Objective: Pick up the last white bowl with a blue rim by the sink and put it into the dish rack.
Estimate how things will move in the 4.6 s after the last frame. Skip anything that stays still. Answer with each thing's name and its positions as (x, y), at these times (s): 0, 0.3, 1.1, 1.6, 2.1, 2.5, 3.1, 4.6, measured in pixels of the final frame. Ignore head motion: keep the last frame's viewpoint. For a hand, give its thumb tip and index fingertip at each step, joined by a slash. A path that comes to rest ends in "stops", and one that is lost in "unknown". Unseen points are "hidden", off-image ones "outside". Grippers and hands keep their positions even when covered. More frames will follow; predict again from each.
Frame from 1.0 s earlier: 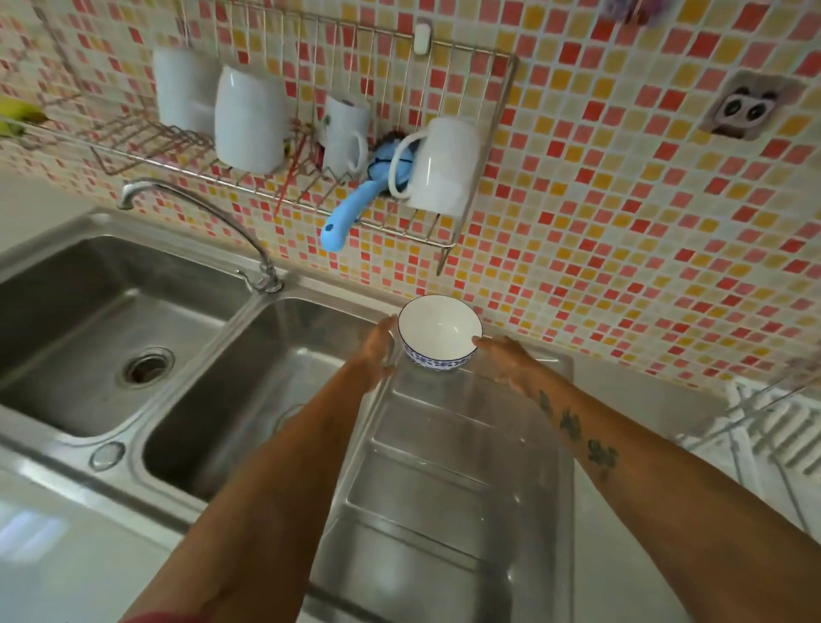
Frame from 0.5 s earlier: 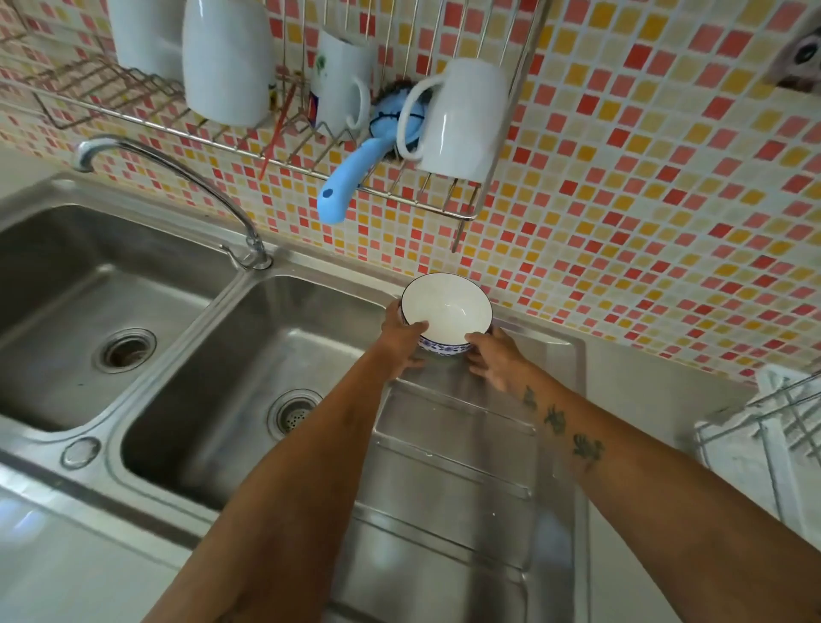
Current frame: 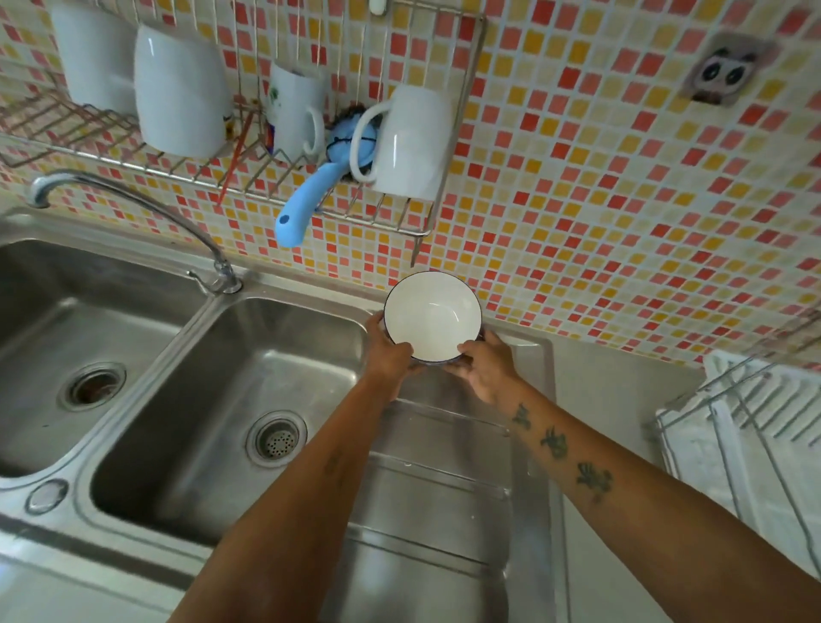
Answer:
white bowl with blue rim and floral pattern: (432, 316) (525, 287) hidden hidden hidden outside outside outside
left hand: (426, 343)/(393, 312) (486, 275)/(484, 283) unknown
right hand: (455, 351)/(464, 323) (554, 335)/(561, 297) unknown

